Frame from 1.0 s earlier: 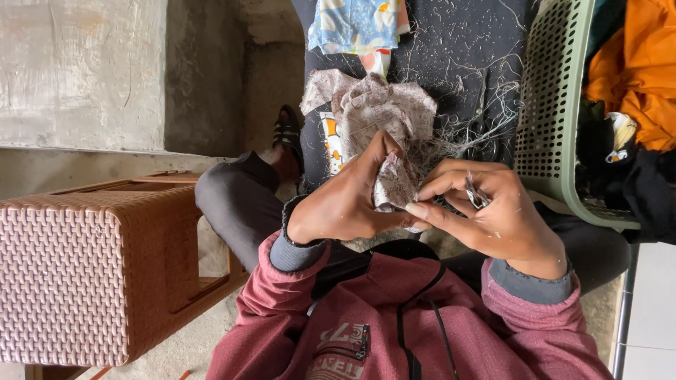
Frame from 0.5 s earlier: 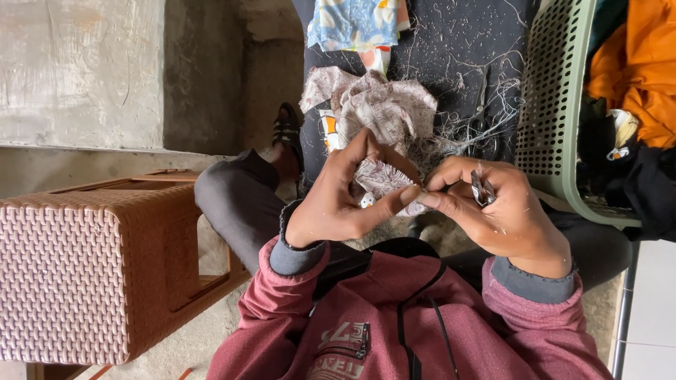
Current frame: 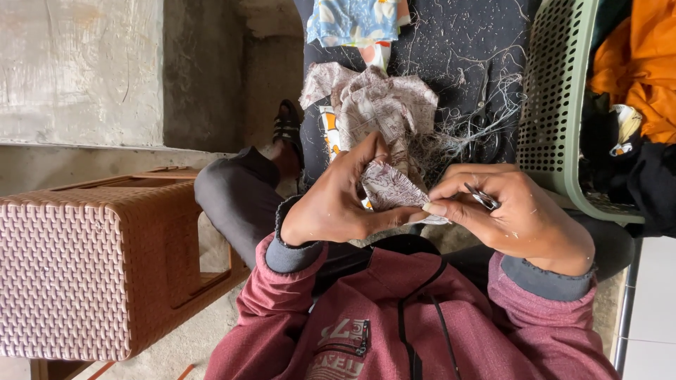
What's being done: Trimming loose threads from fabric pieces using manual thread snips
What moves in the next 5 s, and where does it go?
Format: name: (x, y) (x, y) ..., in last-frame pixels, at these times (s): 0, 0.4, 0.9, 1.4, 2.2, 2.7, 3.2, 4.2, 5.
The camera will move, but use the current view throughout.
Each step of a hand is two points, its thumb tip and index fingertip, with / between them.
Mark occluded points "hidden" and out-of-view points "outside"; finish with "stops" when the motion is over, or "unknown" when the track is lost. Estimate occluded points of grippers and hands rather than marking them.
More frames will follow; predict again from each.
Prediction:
metal thread snips: (483, 197) (487, 192) (492, 185) (499, 165) (505, 165) (501, 170) (472, 194) (506, 181) (552, 175)
left hand: (419, 213)/(392, 172) (418, 215)/(391, 167) (416, 217)/(383, 169) (418, 220)/(391, 168) (427, 237)/(415, 188) (430, 241)/(420, 182) (422, 229)/(408, 151) (425, 197)/(371, 165) (426, 214)/(378, 172)
right hand: (435, 210)/(429, 206) (439, 200)/(440, 204) (452, 192)/(445, 197) (459, 176)/(455, 184) (461, 181)/(457, 186) (458, 180)/(456, 183) (427, 216)/(429, 219) (443, 204)/(445, 202) (472, 184)/(474, 185)

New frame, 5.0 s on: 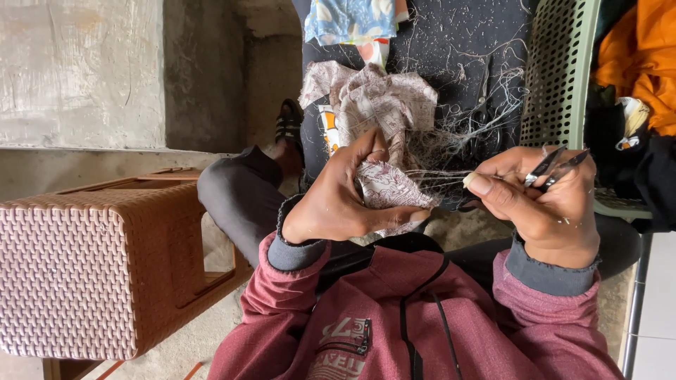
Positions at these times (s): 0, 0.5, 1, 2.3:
metal thread snips: (552, 171) (553, 143) (473, 181) (481, 188)
left hand: (423, 213)/(374, 172) (429, 221)/(382, 176) (421, 210)/(392, 174) (423, 242)/(418, 187)
right hand: (471, 181)/(474, 182) (487, 154)/(480, 150) (415, 216)/(432, 201) (441, 199)/(443, 210)

